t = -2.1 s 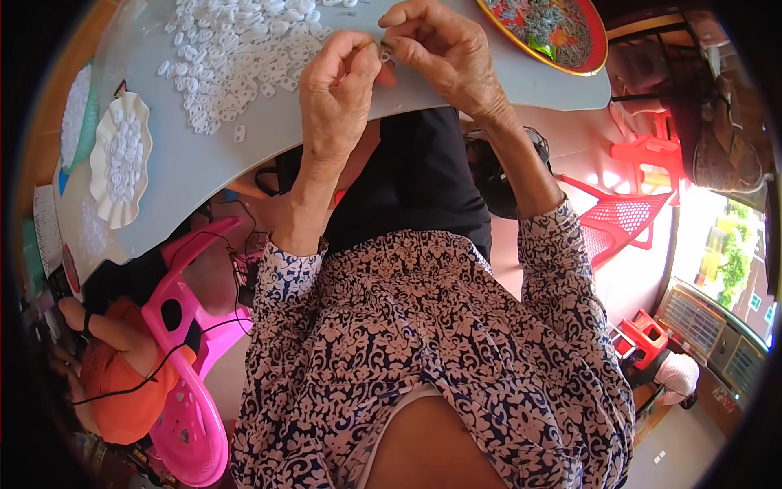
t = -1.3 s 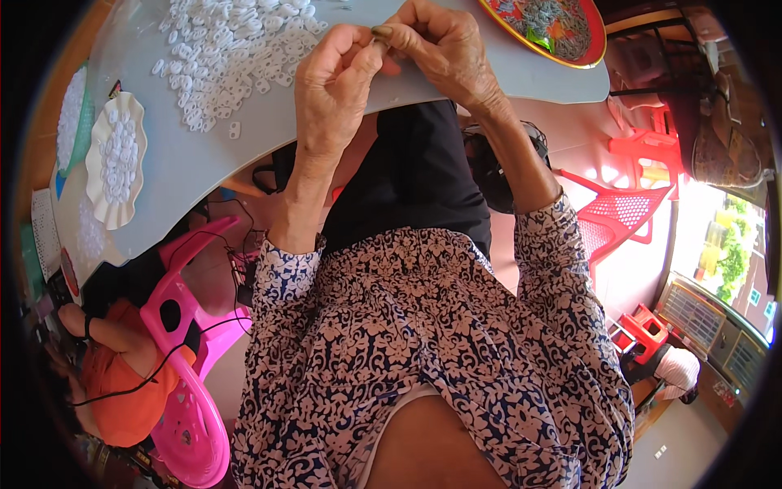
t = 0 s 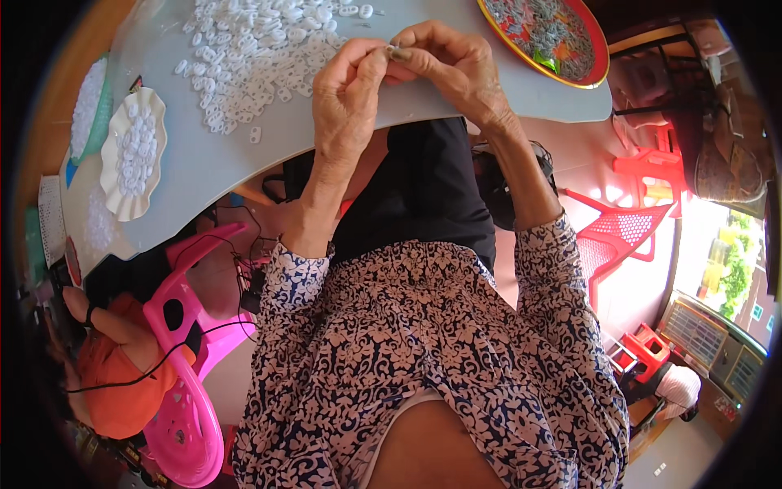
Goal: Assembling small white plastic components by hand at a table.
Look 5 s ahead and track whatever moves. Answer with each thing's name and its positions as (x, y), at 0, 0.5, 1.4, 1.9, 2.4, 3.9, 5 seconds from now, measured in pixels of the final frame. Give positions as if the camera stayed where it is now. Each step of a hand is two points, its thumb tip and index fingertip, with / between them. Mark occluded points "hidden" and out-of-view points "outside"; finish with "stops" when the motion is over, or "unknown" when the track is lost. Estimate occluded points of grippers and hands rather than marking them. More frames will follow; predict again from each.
small white plastic buckle base: (391, 50) (408, 52) hidden hidden (419, 38) (415, 37) (409, 43)
white oval plastic cap: hidden (374, 10) (374, 10) (380, 4) hidden (419, 23) (410, 35)
left hand: (386, 52)/(395, 51) (353, 0)/outside (355, 8)/outside (375, 7)/(376, 1) (391, 24)/(402, 27) (412, 19)/(405, 37) (397, 29)/(396, 46)
right hand: (404, 47)/(398, 47) (416, 51)/(411, 51) (403, 50)/(400, 52) (406, 48)/(403, 50) (428, 29)/(417, 29) (423, 35)/(427, 17) (408, 54)/(404, 28)

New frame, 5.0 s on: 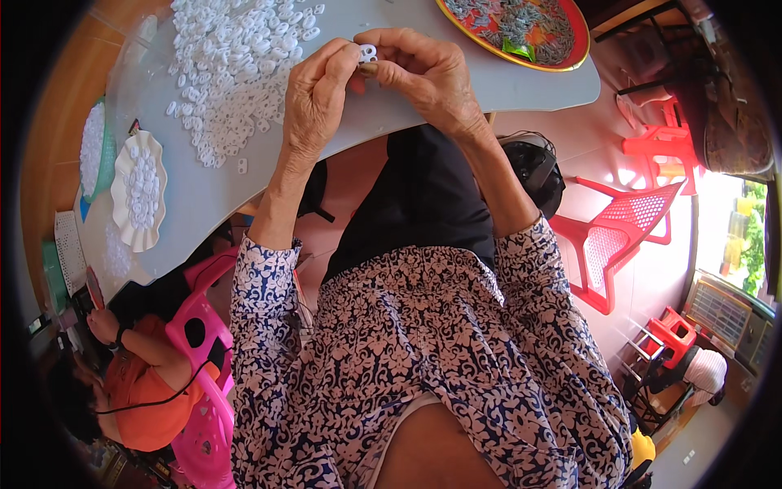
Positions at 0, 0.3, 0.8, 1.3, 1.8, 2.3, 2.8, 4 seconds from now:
white oval plastic cap: (368, 50) (370, 48) (369, 50) (373, 58) (378, 64) (373, 58) (353, 56) hidden
left hand: (353, 47)/(359, 62) (357, 44)/(360, 58) (353, 45)/(361, 66) (356, 50)/(361, 72) (362, 54)/(363, 80) (358, 51)/(358, 73) (350, 61)/(355, 79) (335, 79)/(342, 93)
right hand: (366, 70)/(360, 45) (372, 66)/(362, 38) (362, 72)/(358, 45) (359, 79)/(371, 57) (362, 79)/(376, 63) (368, 69)/(363, 55) (367, 45)/(359, 48) (346, 10)/(342, 8)

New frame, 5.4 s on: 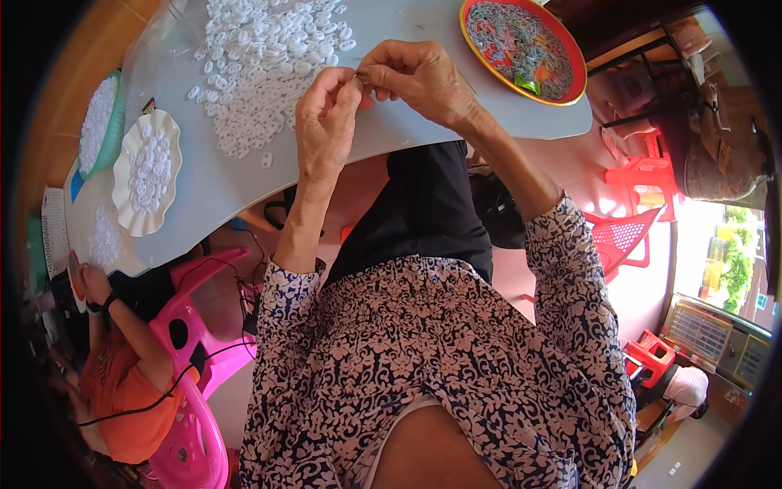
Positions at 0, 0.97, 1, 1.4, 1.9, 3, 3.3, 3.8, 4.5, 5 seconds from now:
small white plastic buckle base: (359, 76) (368, 92) (370, 93) (383, 95) (381, 92) (381, 95) (384, 95) (385, 90) hidden hidden
left hand: (358, 80)/(362, 81) (358, 87)/(363, 92) (361, 88)/(364, 94) (377, 90)/(376, 95) (375, 89)/(377, 93) (377, 94)/(376, 96) (380, 97)/(380, 101) (363, 87)/(362, 88) (313, 82)/(313, 69) (363, 72)/(370, 62)
right hand: (368, 72)/(364, 75) (387, 70)/(383, 69) (387, 75)/(382, 76) (391, 82)/(384, 73) (389, 80)/(381, 67) (389, 77)/(386, 87) (386, 81)/(386, 89) (388, 81)/(387, 89) (386, 86)/(382, 86) (404, 68)/(389, 67)

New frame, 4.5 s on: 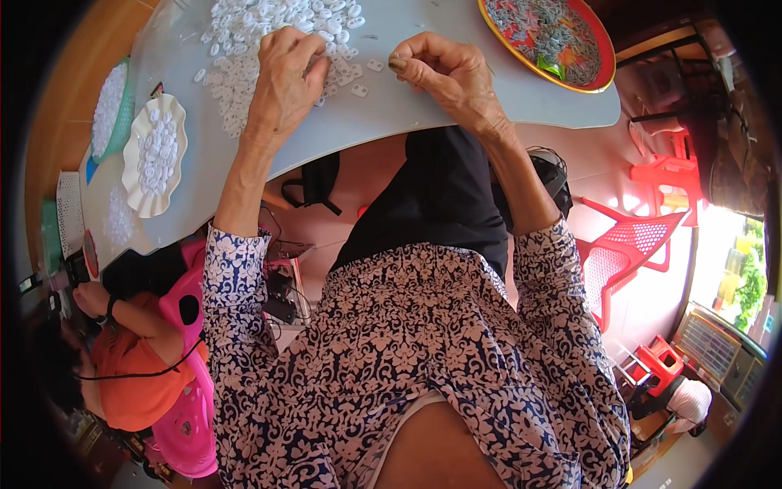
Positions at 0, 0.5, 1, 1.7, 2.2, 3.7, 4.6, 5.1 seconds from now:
white oval plastic cap: hidden (381, 55) (391, 45) (399, 54) (398, 44) (399, 48) (409, 52) hidden
left hand: (323, 61)/(322, 48) (373, 50)/(380, 40) (381, 40)/(385, 29) (398, 43)/(390, 61) (382, 41)/(399, 49) (384, 45)/(387, 63) (392, 47)/(390, 61) (387, 80)/(382, 94)
right hand: (396, 65)/(393, 65) (416, 46)/(401, 45) (418, 42)/(403, 39) (412, 48)/(401, 43) (422, 43)/(412, 36) (391, 68)/(394, 45) (405, 64)/(405, 55) outside

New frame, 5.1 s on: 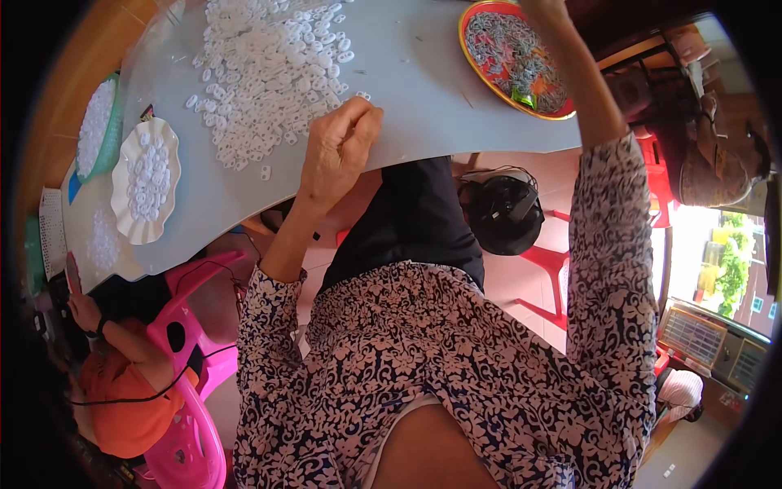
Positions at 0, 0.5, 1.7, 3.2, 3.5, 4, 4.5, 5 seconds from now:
left hand: (375, 113)/(370, 126) (369, 113)/(368, 122) (363, 110)/(361, 121) (335, 103)/(346, 117) (324, 101)/(337, 119) (321, 100)/(333, 115) (359, 98)/(358, 99) (361, 94)/(368, 101)
right hand: outside (371, 72)/(371, 69) (386, 46)/(385, 42) (386, 61)/(378, 56) (361, 61)/(354, 58) (382, 101)/(377, 90) (377, 95)/(370, 87) (372, 91)/(370, 93)

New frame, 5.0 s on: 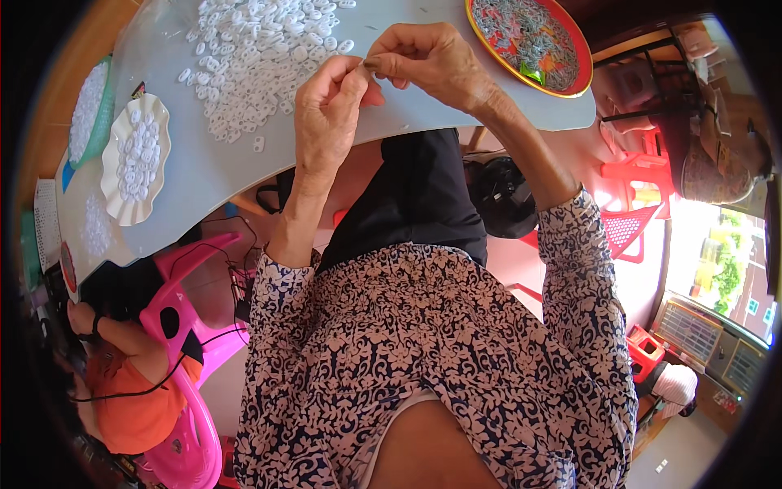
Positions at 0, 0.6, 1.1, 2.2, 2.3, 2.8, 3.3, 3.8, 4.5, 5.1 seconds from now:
small white plastic buckle base: (368, 67) (367, 72) (365, 73) (392, 74) (392, 76) (393, 77) (393, 76) (390, 77) (386, 72) hidden
left hand: (363, 64)/(371, 72) (373, 80)/(374, 86) (361, 75)/(366, 79) (382, 75)/(387, 79) (382, 77)/(389, 82) (384, 77)/(390, 85) (387, 75)/(393, 83) (385, 75)/(390, 82) (387, 73)/(390, 79) (333, 47)/(335, 34)
right hand: (375, 63)/(373, 65) (382, 25)/(386, 19) (383, 48)/(381, 43) (398, 66)/(391, 63) (399, 64)/(392, 70) (398, 62)/(392, 72) (396, 63)/(393, 74) (394, 61)/(394, 74) (391, 63)/(391, 75) (386, 69)/(389, 77)

